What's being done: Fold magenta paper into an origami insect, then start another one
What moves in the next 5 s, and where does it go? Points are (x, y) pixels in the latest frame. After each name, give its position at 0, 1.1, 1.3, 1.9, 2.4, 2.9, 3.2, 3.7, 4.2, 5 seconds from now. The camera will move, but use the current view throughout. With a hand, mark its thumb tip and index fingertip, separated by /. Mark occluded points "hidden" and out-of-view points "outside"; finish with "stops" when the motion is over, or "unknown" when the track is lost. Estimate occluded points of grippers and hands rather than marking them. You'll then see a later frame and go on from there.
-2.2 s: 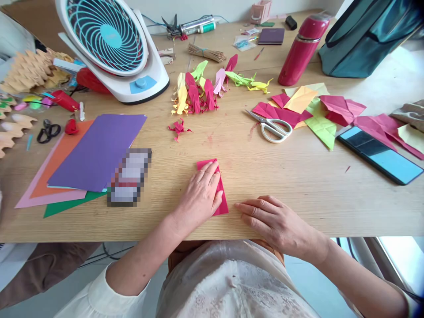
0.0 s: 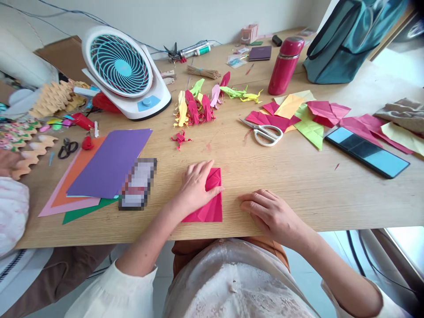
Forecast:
folded magenta paper: (211, 201) (216, 209) (228, 190) (211, 141) (229, 142) (223, 132) (223, 134) (214, 155) (217, 156) (216, 149)
left hand: (220, 189)/(214, 163) (212, 179)/(211, 179) (217, 159)/(211, 160) (194, 142)/(195, 144) (206, 158)/(222, 151) (203, 161)/(221, 150) (223, 170)/(210, 130) (221, 159)/(220, 147) (222, 165)/(217, 168) (195, 142)/(192, 149)
right hand: (250, 212)/(242, 212) (249, 201)/(239, 196) (237, 177)/(237, 168) (224, 143)/(228, 130) (236, 142)/(238, 143) (254, 119)/(234, 128) (232, 141)/(237, 140) (223, 148)/(230, 154) (230, 139)/(235, 154) (218, 159)/(218, 160)

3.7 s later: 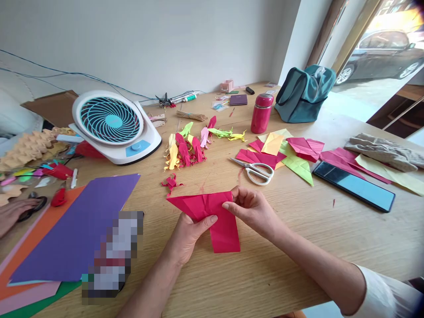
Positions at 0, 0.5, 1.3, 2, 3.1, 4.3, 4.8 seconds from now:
folded magenta paper: (213, 210) (216, 210) (214, 200) (214, 200) (213, 198) (198, 201) (211, 204)
left hand: (221, 215)/(218, 197) (222, 219)/(216, 221) (191, 196)/(187, 201) (205, 204)/(202, 211) (194, 198)/(196, 200) (190, 195)/(188, 191) (196, 203)/(200, 215)
right hand: (223, 205)/(230, 207) (229, 195)/(236, 206) (217, 214)/(217, 212) (217, 213)/(216, 210) (216, 216)/(222, 218) (214, 221)/(225, 230) (223, 204)/(228, 216)

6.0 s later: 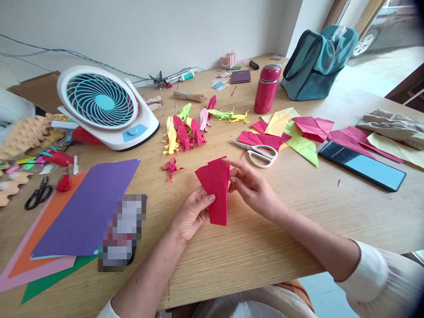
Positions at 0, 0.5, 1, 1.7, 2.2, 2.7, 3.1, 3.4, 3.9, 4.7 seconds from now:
folded magenta paper: (217, 185) (217, 190) (215, 183) (218, 218) (214, 216) (211, 213) (210, 218) (208, 216) stops
left hand: (219, 196)/(219, 185) (217, 206)/(226, 194) (143, 169)/(177, 159) (191, 179)/(200, 170) (184, 178)/(196, 175) (180, 176)/(190, 176) (177, 183)/(185, 180) (179, 181)/(184, 178) (176, 184)/(185, 185) (178, 182)/(180, 192)
right hand: (229, 179)/(222, 161) (229, 183)/(223, 180) (234, 178)/(235, 186) (228, 190)/(229, 198) (232, 191)/(233, 200) (232, 196)/(234, 206) (229, 199)/(231, 208) (228, 198)/(230, 208) stops

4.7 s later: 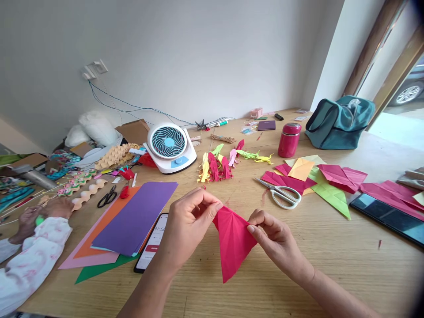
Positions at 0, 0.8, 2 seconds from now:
folded magenta paper: (233, 237) (244, 270) (228, 248)
left hand: (219, 203)/(219, 210) (243, 218)/(243, 224) (233, 210)/(234, 211)
right hand: (249, 226)/(251, 235) (246, 221)/(247, 233) (249, 242)/(249, 248)

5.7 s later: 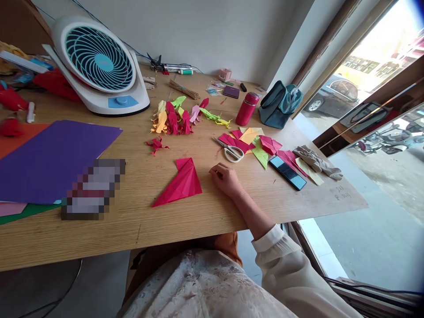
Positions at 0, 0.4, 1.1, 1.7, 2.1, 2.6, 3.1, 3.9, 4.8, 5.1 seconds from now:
folded magenta paper: (183, 184) (183, 184) (190, 174) (190, 174) (189, 182) (187, 181) (183, 178) (177, 220) (177, 187) (188, 183)
white-handled scissors: (229, 149) (229, 149) (227, 148) (230, 142) (238, 180) (241, 190) (244, 190) (245, 192) (239, 224) (240, 229)
right hand: (212, 171)/(211, 175) (222, 165)/(217, 164) (231, 155)/(233, 153) (230, 148)/(230, 146) (234, 186)/(229, 190) (237, 197)/(231, 198) (239, 198)/(233, 197) (240, 199)/(234, 198) (248, 234)/(231, 241) (255, 238)/(235, 252)

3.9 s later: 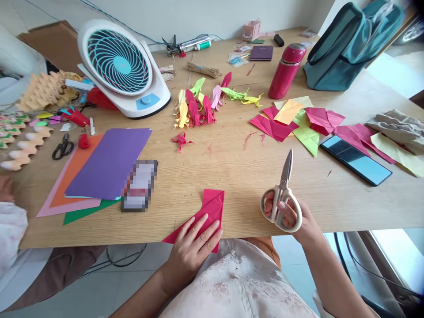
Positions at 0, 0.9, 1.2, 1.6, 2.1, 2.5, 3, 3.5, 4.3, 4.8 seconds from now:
folded magenta paper: (207, 216) (202, 188) (212, 182) (216, 189) (222, 192) (233, 193) (226, 191) stops
white-handled scissors: (282, 194) (276, 239) (277, 245) (275, 240) (275, 240) (271, 238) (271, 240) (275, 244) (275, 247) (273, 252)
left hand: (210, 244)/(223, 232) (197, 171)/(197, 171) (213, 166)/(212, 165) (221, 172)/(219, 173) (229, 180)/(228, 179) (233, 183)/(239, 170) (253, 211)/(246, 184) (258, 208)/(250, 185) (252, 205)/(248, 180) (250, 207)/(246, 182)
right hand: (276, 202)/(268, 198) (289, 257)/(265, 253) (298, 263)/(270, 267) (295, 254)/(261, 260) (292, 241)/(265, 263) (283, 241)/(261, 257) (285, 242)/(260, 257) (289, 249)/(265, 264) (286, 252)/(265, 267) (286, 258)/(264, 274)

